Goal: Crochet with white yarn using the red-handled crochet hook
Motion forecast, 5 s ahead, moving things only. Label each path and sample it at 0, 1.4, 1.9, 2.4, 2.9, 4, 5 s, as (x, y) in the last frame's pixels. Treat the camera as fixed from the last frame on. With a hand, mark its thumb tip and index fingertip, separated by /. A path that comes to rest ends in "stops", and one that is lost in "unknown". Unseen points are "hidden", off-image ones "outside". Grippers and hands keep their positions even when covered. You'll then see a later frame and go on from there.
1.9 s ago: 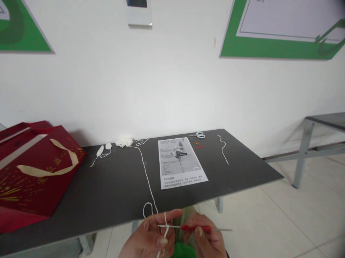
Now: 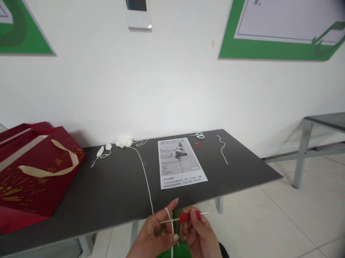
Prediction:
red-handled crochet hook: (187, 217) (192, 225) (198, 223) (199, 222) (204, 224) (196, 219) (187, 218)
white yarn with crocheted chain: (172, 226) (169, 228) (163, 231) (162, 233) (164, 238) (169, 236) (176, 227)
left hand: (179, 238)/(177, 202) (171, 240)/(178, 215) (162, 250)/(178, 219) (158, 254)/(178, 222) outside/(180, 227) (172, 248)/(173, 224) (176, 252)/(179, 237)
right hand: (190, 210)/(185, 212) (194, 228)/(185, 224) (203, 220)/(196, 222) (204, 221)/(197, 223) (207, 225)/(198, 227) (201, 212)/(196, 218) (190, 209)/(187, 213)

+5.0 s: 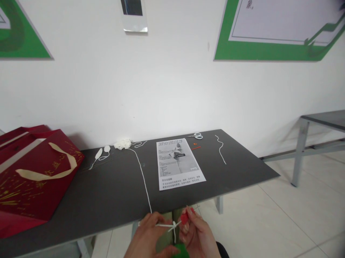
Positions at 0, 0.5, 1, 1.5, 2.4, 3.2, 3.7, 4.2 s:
red-handled crochet hook: (184, 218) (188, 221) (185, 221) (186, 218) (186, 218) (190, 225) (188, 233) (186, 223)
white yarn with crocheted chain: (174, 228) (177, 228) (174, 229) (174, 224) (170, 225) (167, 223) (168, 219) (164, 223)
left hand: (174, 253)/(177, 238) (168, 241)/(170, 212) (171, 228)/(175, 204) (177, 226)/(171, 195) (175, 231)/(170, 195) (167, 217)/(158, 195) (169, 216)/(160, 193) (166, 225)/(169, 200)
right hand: (188, 209)/(185, 213) (190, 208)/(188, 214) (187, 210)/(186, 217) (189, 212)/(184, 212) (188, 211)/(184, 213) (182, 220)/(179, 219) (180, 231)/(175, 223) (189, 228)/(180, 223)

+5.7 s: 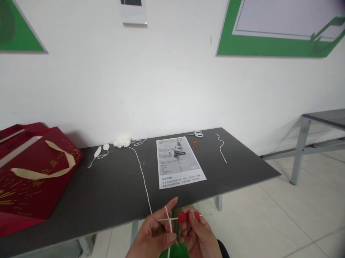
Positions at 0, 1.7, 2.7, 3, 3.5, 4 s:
red-handled crochet hook: (185, 217) hidden (194, 220) (192, 218) (185, 215) (182, 216)
white yarn with crocheted chain: (171, 226) (167, 220) (159, 231) (161, 232) (170, 222) (168, 225)
left hand: (176, 235)/(175, 200) (170, 223)/(167, 198) (157, 241)/(173, 215) (162, 237)/(173, 214) (178, 233)/(176, 205) (174, 234)/(172, 200)

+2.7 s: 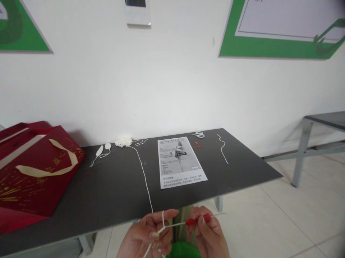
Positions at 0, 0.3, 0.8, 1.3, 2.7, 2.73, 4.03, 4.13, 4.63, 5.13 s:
red-handled crochet hook: (195, 220) (193, 217) (186, 214) (183, 216) (191, 229) (191, 228) (200, 223) (201, 224) (187, 216) (185, 216)
white yarn with crocheted chain: (161, 230) (163, 231) (172, 221) (170, 224) (169, 225) (168, 226) (161, 239) (161, 240) (172, 225) (170, 225)
left hand: (159, 240)/(175, 214) (164, 236)/(174, 214) (179, 232)/(178, 205) (176, 233)/(174, 200) (172, 236)/(177, 212) (171, 237)/(177, 213) (157, 257)/(178, 227) (158, 257)/(179, 228) (177, 235)/(175, 233) (176, 234)/(173, 199)
right hand: (200, 216)/(194, 219) (197, 212)/(193, 216) (189, 210)/(184, 210) (187, 209)/(182, 212) (188, 231)/(182, 226) (189, 230)/(183, 225) (204, 222)/(197, 224) (205, 222)/(198, 224) (190, 211)/(184, 211) (188, 211)/(183, 213)

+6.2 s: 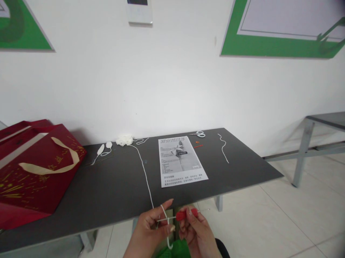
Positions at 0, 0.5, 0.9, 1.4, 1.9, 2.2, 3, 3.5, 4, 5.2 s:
red-handled crochet hook: (183, 215) (185, 214) (186, 214) (184, 215) (189, 235) (172, 228) (194, 220) (194, 220) (186, 215) (188, 215)
white yarn with crocheted chain: (168, 226) (167, 225) (167, 226) (168, 226) (169, 219) (167, 221) (161, 227) (160, 231) (171, 224) (166, 222)
left hand: (176, 225)/(172, 202) (174, 226)/(170, 202) (175, 227)/(171, 204) (176, 228)/(172, 206) (169, 218)/(164, 196) (169, 220)/(166, 199) (166, 232)/(171, 214) (160, 232)/(173, 221) (177, 233)/(175, 212) (171, 227)/(171, 205)
right hand: (187, 209)/(182, 212) (188, 208)/(183, 211) (188, 209)/(183, 211) (187, 208)/(182, 210) (180, 229)/(174, 223) (175, 240)/(170, 232) (197, 217)/(191, 218) (198, 214)/(194, 218) (188, 210)/(183, 212) (190, 211)/(184, 213)

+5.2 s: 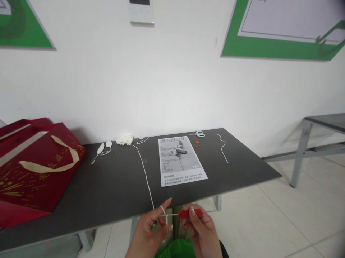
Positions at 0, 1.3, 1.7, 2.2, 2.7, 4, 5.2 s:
red-handled crochet hook: (189, 214) (198, 220) (200, 221) (201, 221) (188, 213) (182, 217) (184, 217)
white yarn with crocheted chain: (167, 221) (165, 228) (164, 232) (164, 238) (171, 223) (172, 222) (169, 224)
left hand: (171, 225)/(171, 204) (170, 237)/(177, 218) (165, 236)/(176, 225) (167, 241)/(176, 229) (180, 229)/(174, 233) (168, 240)/(175, 228) (174, 221)/(169, 196)
right hand: (191, 209)/(185, 212) (201, 219)/(194, 220) (203, 219)/(197, 221) (205, 218)/(199, 221) (191, 209)/(185, 208) (187, 208)/(182, 212) (189, 210)/(184, 212)

